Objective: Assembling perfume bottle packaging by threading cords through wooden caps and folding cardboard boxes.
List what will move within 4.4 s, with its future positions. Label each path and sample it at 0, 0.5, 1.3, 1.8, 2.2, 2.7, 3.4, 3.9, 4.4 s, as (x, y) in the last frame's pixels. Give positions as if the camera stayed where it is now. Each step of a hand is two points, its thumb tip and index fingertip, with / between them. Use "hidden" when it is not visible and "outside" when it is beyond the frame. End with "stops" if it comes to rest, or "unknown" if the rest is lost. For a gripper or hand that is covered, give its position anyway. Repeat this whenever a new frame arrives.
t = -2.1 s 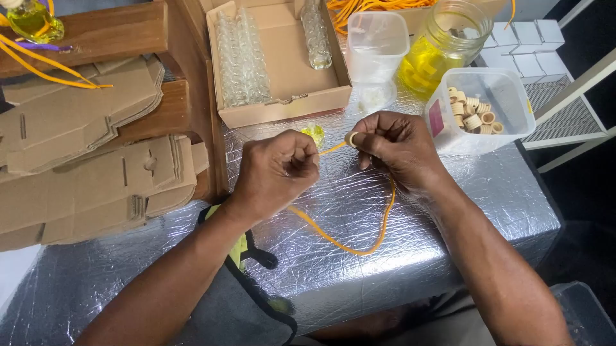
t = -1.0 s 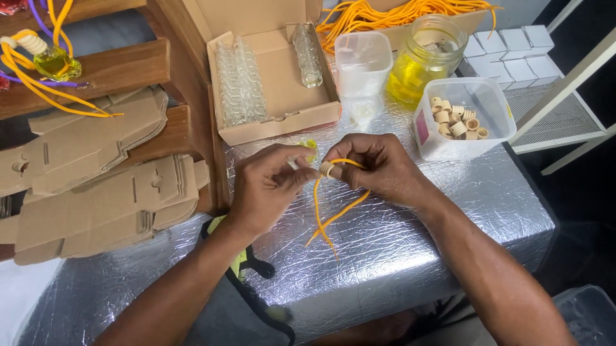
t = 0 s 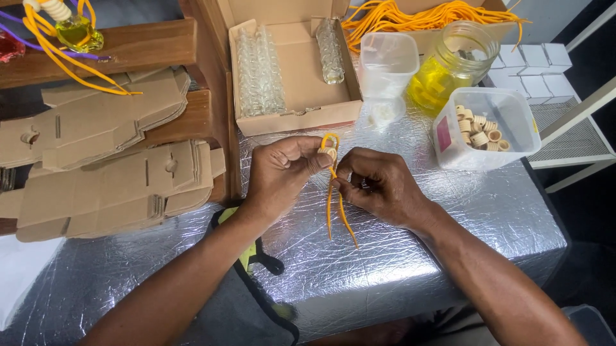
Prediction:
orange cord: (333, 183) (331, 175) (309, 193) (315, 203) (330, 172) (321, 170) (318, 159) (304, 149) (308, 173)
wooden cap: (327, 154) (319, 147) (312, 139) (331, 155) (303, 128) (283, 117) (274, 110) (261, 103) (295, 123)
left hand: (333, 154)/(331, 141) (322, 145)/(322, 134) (313, 142)/(313, 131) (335, 159)/(329, 145) (308, 130)/(304, 123) (289, 117)/(283, 106) (276, 110)/(274, 104) (263, 104)/(262, 99) (300, 127)/(297, 116)
right hand: (333, 180)/(339, 184) (335, 188)/(339, 190) (338, 177)/(327, 173) (323, 200)/(308, 184) (329, 186)/(323, 208) (329, 194)/(328, 218) (335, 191)/(332, 203) (336, 206)/(329, 197) (342, 186)/(346, 194)

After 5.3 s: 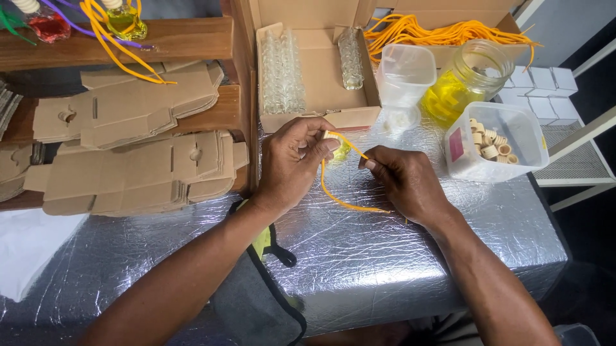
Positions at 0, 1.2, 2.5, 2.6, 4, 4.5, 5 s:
orange cord: (329, 193) (371, 174) (372, 200) (373, 199) (364, 216) (363, 215) (367, 210)
wooden cap: (330, 137) (325, 156) (315, 156) (314, 156) (311, 157) (310, 157) (315, 154)
plastic tub of wooden caps: (495, 142) (493, 144) (481, 196) (474, 199) stops
left hand: (335, 139)/(333, 130) (328, 161)/(329, 150) (360, 200)/(365, 194) (360, 201)/(362, 195) (351, 208)/(353, 206) (349, 207)/(352, 206) (355, 203)/(356, 202)
right hand: (369, 159)/(363, 168) outside/(613, 336) (533, 199)/(524, 182) (506, 205)/(499, 191) (461, 222)/(449, 221) (461, 218)/(478, 229) (454, 212)/(464, 227)

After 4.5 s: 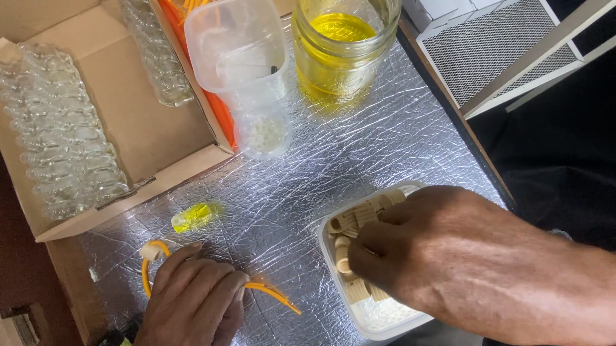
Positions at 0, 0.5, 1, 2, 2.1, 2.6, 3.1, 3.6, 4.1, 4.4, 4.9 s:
orange cord: (263, 287) (261, 287) (247, 283) (226, 280) (228, 281) (207, 276) (193, 259) (190, 259) (179, 287) (190, 281) (201, 281)
wooden cap: (150, 252) (150, 252) (139, 265) (123, 279) (123, 281) hidden hidden hidden (92, 308) (108, 294) (114, 288)
small wooden bead: hidden hidden hidden outside outside (274, 255) (255, 248) (242, 258) (221, 268) (209, 274) (210, 279)
left hand: (239, 288)/(245, 280) (238, 290)/(244, 279) (230, 287)/(231, 279) (221, 284)/(214, 290) (222, 284)/(212, 290) (182, 287)/(186, 284) (166, 276)/(165, 277) (170, 275)/(169, 276) (167, 303)/(173, 300) (176, 290)/(187, 282) (186, 287)/(201, 280)
right hand: (379, 268)/(402, 282) (370, 256)/(387, 273) (365, 252)/(383, 248) outside outside (276, 262)/(270, 247) (253, 249)/(246, 235) (232, 265)/(223, 258) (208, 277)/(188, 277) (211, 275)/(190, 270) (209, 281)/(200, 279)

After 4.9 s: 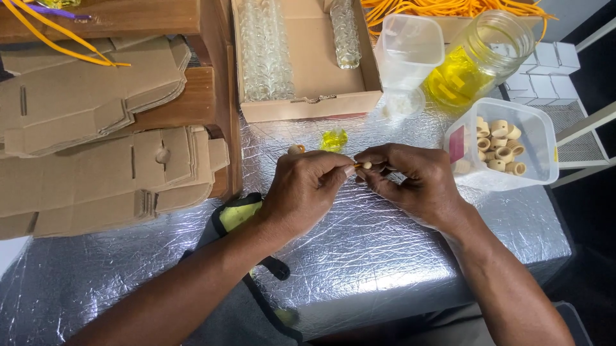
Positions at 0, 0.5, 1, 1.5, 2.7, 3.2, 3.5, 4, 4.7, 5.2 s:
orange cord: (358, 165) (356, 162) (357, 165) (360, 168) (452, 184) (375, 173) (358, 150) (373, 152) (372, 154) (373, 160)
wooden cap: (295, 150) (294, 149) (293, 149) (293, 150) hidden (348, 169) (347, 155) (345, 147) (348, 160) (346, 166)
small wooden bead: (367, 165) hidden hidden hidden hidden (362, 170) (356, 147) (356, 150) (360, 154) (361, 161)
left hand: (345, 166)/(357, 165) (345, 163)/(347, 167) (346, 167)/(348, 168) (353, 167)/(359, 166) (370, 188)/(373, 177) (360, 183)/(364, 160) (353, 169)/(345, 144) (347, 159)/(349, 132) (347, 165)/(355, 149) (344, 169)/(356, 142)
right hand: (363, 168)/(360, 162) (373, 157)/(369, 152) (367, 165)/(363, 158) (363, 165)/(367, 155) outside (377, 183)/(374, 159) (366, 150)/(359, 149) (362, 154)/(358, 147) (360, 155)/(349, 149) (358, 165)/(352, 156)

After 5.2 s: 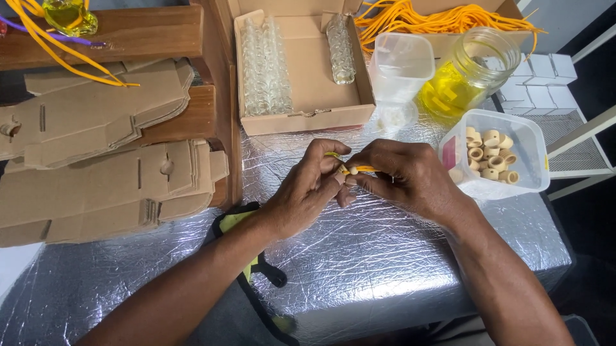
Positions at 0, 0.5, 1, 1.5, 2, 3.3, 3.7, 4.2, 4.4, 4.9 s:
orange cord: (366, 169) (361, 168) (347, 173) (372, 167) (348, 177) (373, 178) (382, 171) (377, 174) (377, 176) (355, 169)
left hand: (339, 178)/(350, 152) (338, 180)/(356, 151) (341, 176)/(350, 152) (342, 173)/(354, 152) (336, 171)/(347, 153) (332, 166)/(353, 154) (343, 173)/(351, 176) (345, 175)/(357, 182) (344, 174)/(355, 181) (340, 168)/(346, 173)
right hand: (351, 174)/(346, 165) (356, 173)/(351, 169) (351, 168)/(344, 170) (358, 174)/(351, 164) (355, 174)/(351, 178) (356, 177)/(355, 180) (360, 170)/(359, 172) (359, 177)/(361, 171) (358, 177)/(362, 174) (344, 177)/(338, 162)

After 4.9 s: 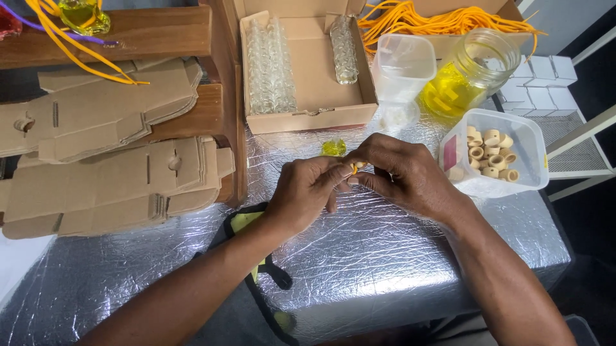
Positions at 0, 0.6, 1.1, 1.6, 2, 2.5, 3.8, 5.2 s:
orange cord: (357, 167) (345, 139) (344, 143) (346, 144) (348, 146) (350, 148) hidden (356, 144)
wooden cap: (352, 168) (346, 154) (342, 143) (347, 145) (345, 145) (348, 150) (339, 157) hidden
small yellow perfume bottle: (333, 148) (327, 148) (325, 150) (330, 152) (329, 151) (331, 156) (335, 163) hidden
gray and yellow cloth: (250, 293) (250, 293) (250, 293) (250, 293) (250, 293) (250, 293) (250, 293) (345, 243)
left hand: (343, 166)/(349, 171) (329, 160)/(328, 142) (331, 161)/(332, 146) (333, 162)/(335, 147) (334, 161)/(336, 148) (339, 165)/(340, 152) (335, 167)/(335, 151) (310, 185)/(303, 167)
right hand: (347, 174)/(341, 160) (349, 143)/(336, 138) (343, 147)/(336, 139) (346, 151)/(349, 141) (336, 153)/(343, 144) (334, 158)/(347, 148) (339, 149)/(347, 157) (342, 143)/(350, 150)

